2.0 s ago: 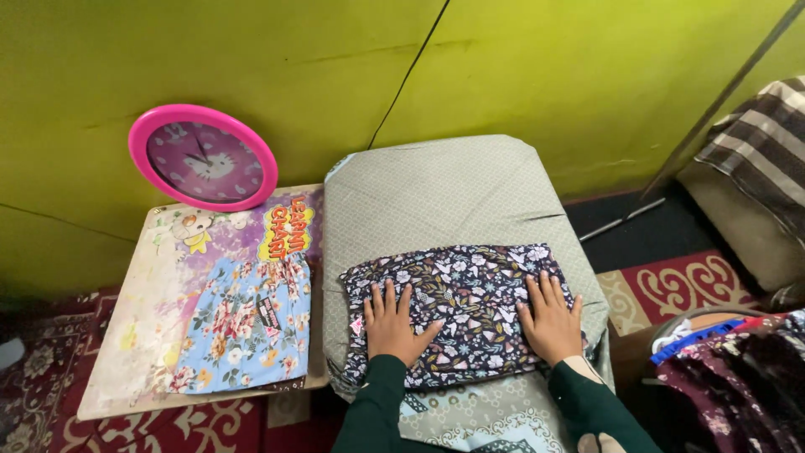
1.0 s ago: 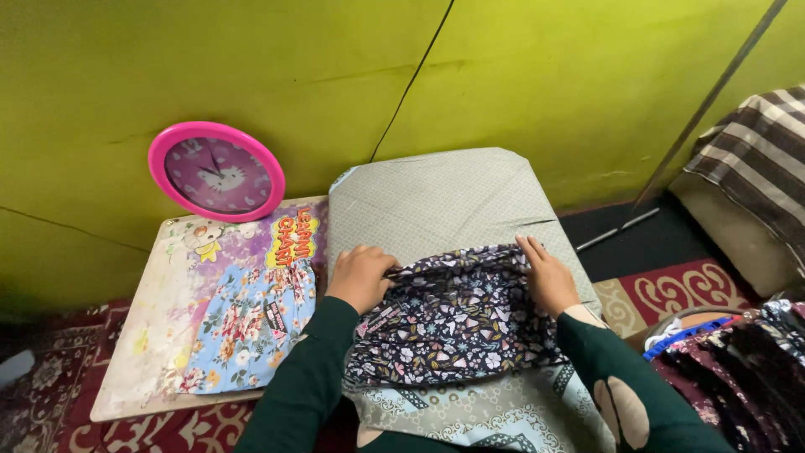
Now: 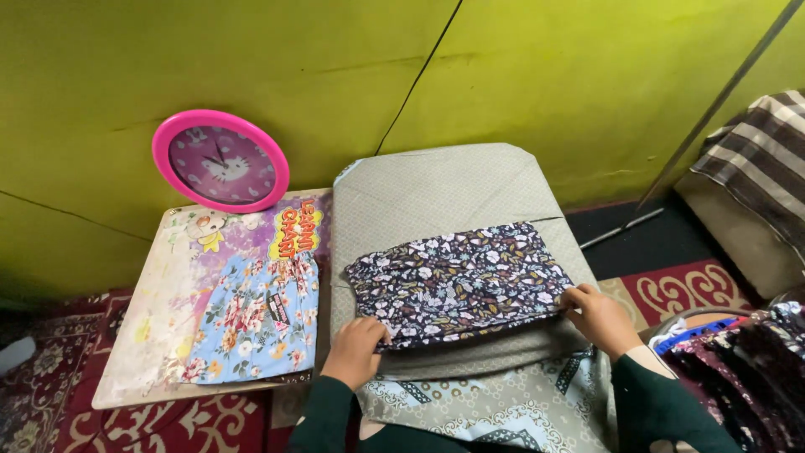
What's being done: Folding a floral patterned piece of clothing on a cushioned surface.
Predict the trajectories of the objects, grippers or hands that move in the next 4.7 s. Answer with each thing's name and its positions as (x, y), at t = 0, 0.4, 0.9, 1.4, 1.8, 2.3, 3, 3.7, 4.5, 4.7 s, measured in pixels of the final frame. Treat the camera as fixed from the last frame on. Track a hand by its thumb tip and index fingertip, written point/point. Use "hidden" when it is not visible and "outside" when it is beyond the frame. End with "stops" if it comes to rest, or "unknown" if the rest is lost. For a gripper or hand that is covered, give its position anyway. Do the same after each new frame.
dark floral garment: (459, 286) (458, 308) stops
left hand: (372, 354)/(383, 346) (397, 330)/(392, 325) (414, 314)/(397, 288) (413, 313)/(395, 286) (413, 315)/(397, 288) (413, 313)/(397, 287) (413, 315)/(396, 288) (416, 314)/(398, 286) stops
right hand: (568, 313)/(566, 306) (530, 306)/(531, 291) (439, 342)/(443, 294) (484, 288)/(508, 266) (417, 298)/(420, 261) (487, 301)/(497, 262) (463, 351)/(463, 289) (445, 298)/(450, 271) (434, 321)/(439, 310) (434, 320)/(438, 315)

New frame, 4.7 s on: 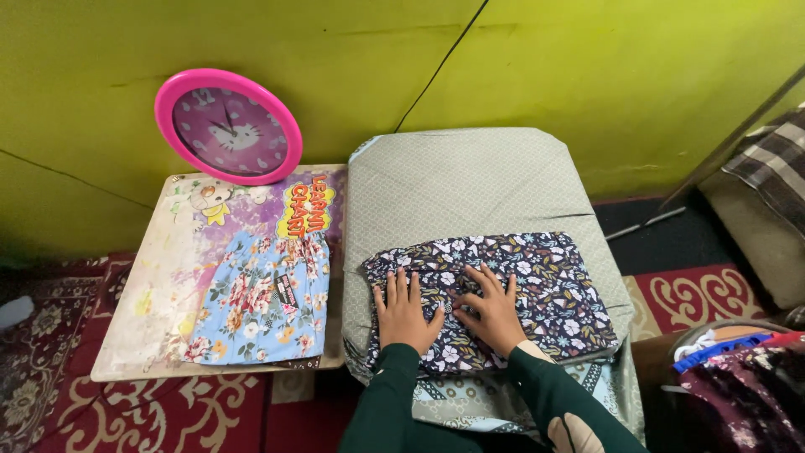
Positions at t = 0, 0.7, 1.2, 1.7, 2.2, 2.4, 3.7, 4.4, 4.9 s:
right hand: (452, 312)/(457, 307) (455, 310)/(459, 308) (580, 263)/(585, 258) (465, 294)/(480, 261) (519, 313)/(544, 277) (485, 345)/(511, 296) (447, 330)/(457, 280) (556, 315)/(575, 306) (570, 314)/(578, 315)

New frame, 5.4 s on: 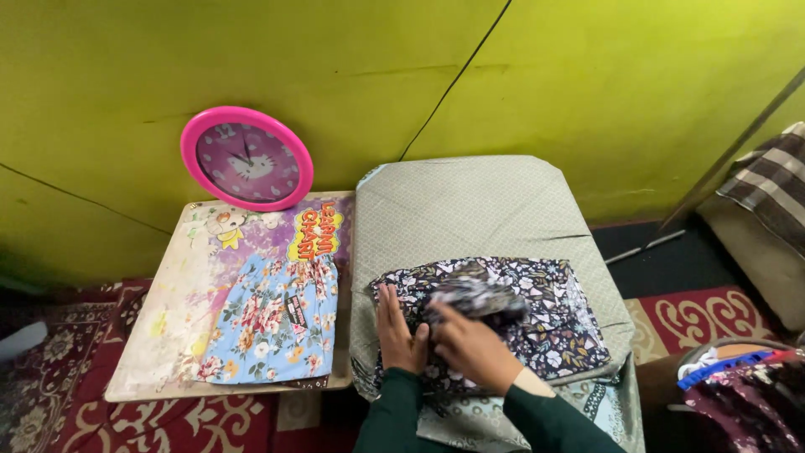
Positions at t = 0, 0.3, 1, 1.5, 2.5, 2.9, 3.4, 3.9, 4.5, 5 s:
left hand: (424, 325)/(390, 286) (439, 322)/(408, 286) (430, 331)/(420, 300) (432, 328)/(421, 299) (413, 304)/(407, 302) (400, 272)/(396, 277) (409, 301)/(398, 289) (435, 347)/(424, 338) (406, 345)/(412, 323) (412, 347)/(405, 313)
right hand: (437, 349)/(445, 343) (496, 326)/(500, 307) (478, 310)/(487, 270) (483, 364)/(501, 308) (479, 364)/(477, 362) (478, 392)/(478, 393) (491, 358)/(503, 316) (524, 334)/(551, 302) (441, 366)/(433, 336) (585, 313)/(587, 301)

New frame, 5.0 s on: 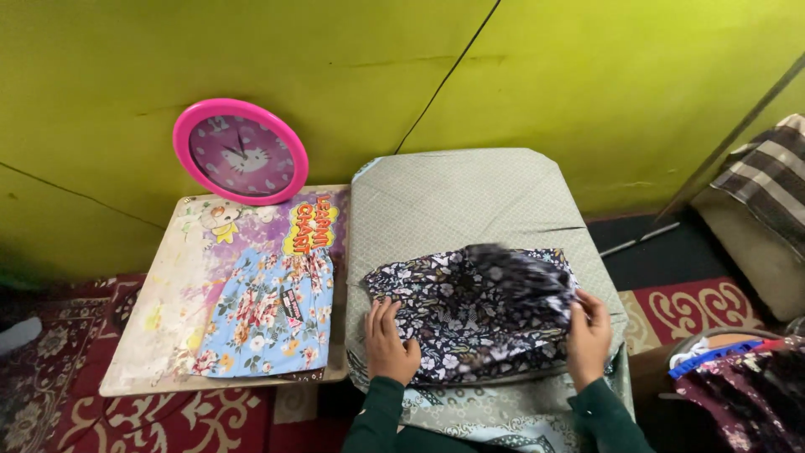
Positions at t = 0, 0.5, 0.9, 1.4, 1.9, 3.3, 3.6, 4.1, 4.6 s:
left hand: (406, 339)/(398, 305) (419, 340)/(409, 308) (419, 343)/(410, 310) (447, 347)/(408, 294) (448, 348)/(408, 295) (421, 323)/(399, 287) stops
right hand: (576, 304)/(579, 292) (566, 309)/(576, 300) (565, 286)/(574, 284) (552, 294)/(566, 276) (509, 333)/(525, 288) (419, 323)/(432, 279) (443, 350)/(452, 298) (567, 372)/(559, 324) (589, 347)/(583, 340)

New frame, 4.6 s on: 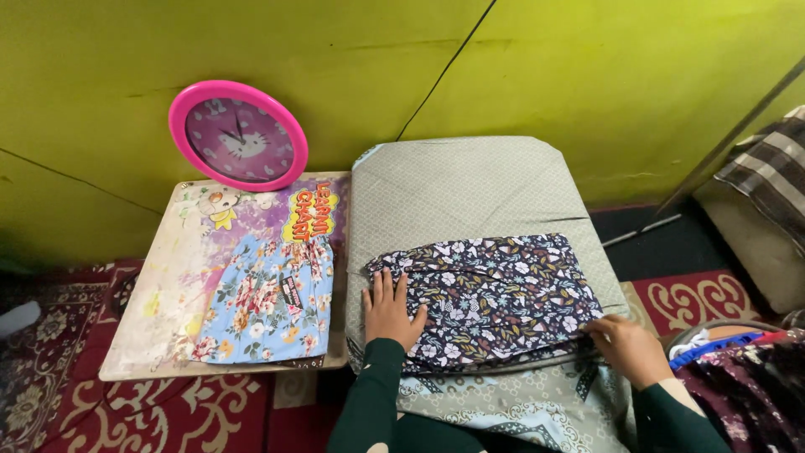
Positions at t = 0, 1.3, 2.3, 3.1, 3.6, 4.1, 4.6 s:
left hand: (423, 305)/(403, 274) (444, 326)/(405, 274) stops
right hand: (593, 335)/(587, 328) (451, 286)/(464, 253) (447, 332)/(464, 280) (577, 321)/(585, 319) (597, 329)/(600, 331) (509, 304)/(521, 269) (445, 288)/(459, 244)

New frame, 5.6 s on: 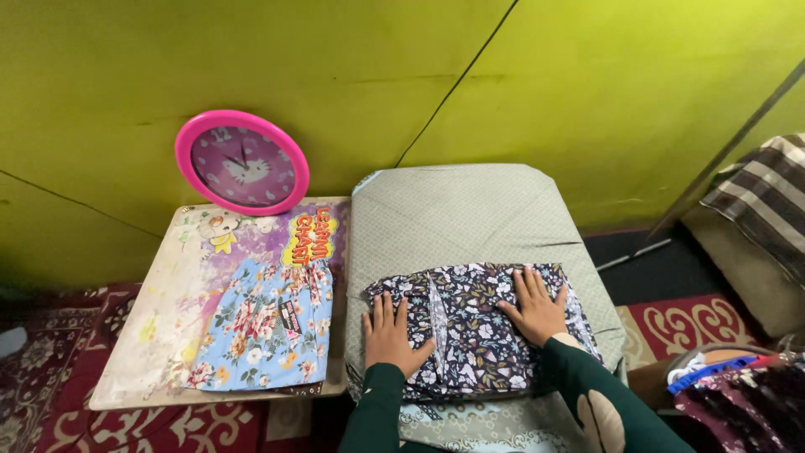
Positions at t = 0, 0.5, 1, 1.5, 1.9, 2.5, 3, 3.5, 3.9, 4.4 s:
dark floral garment: (479, 330) (471, 330) (445, 331) (440, 332) (440, 332) (436, 330) (445, 283) (462, 294) (463, 314) (464, 318)
left hand: (435, 339)/(403, 298) (433, 335)/(404, 298) (428, 331)/(404, 300) (439, 343)/(404, 298) (491, 313)/(494, 287) (473, 282)/(466, 274) (419, 219)/(425, 205) (394, 345)/(406, 345) (403, 353)/(416, 362) (455, 340)/(434, 303)
right hand: (498, 301)/(514, 268) (558, 326)/(566, 306) (492, 314)/(490, 282) (458, 362)/(472, 316) (459, 366)/(478, 320) (463, 362)/(487, 313) (505, 297)/(507, 284) (551, 335)/(522, 315) (549, 334)/(526, 321) (472, 331)/(485, 296)

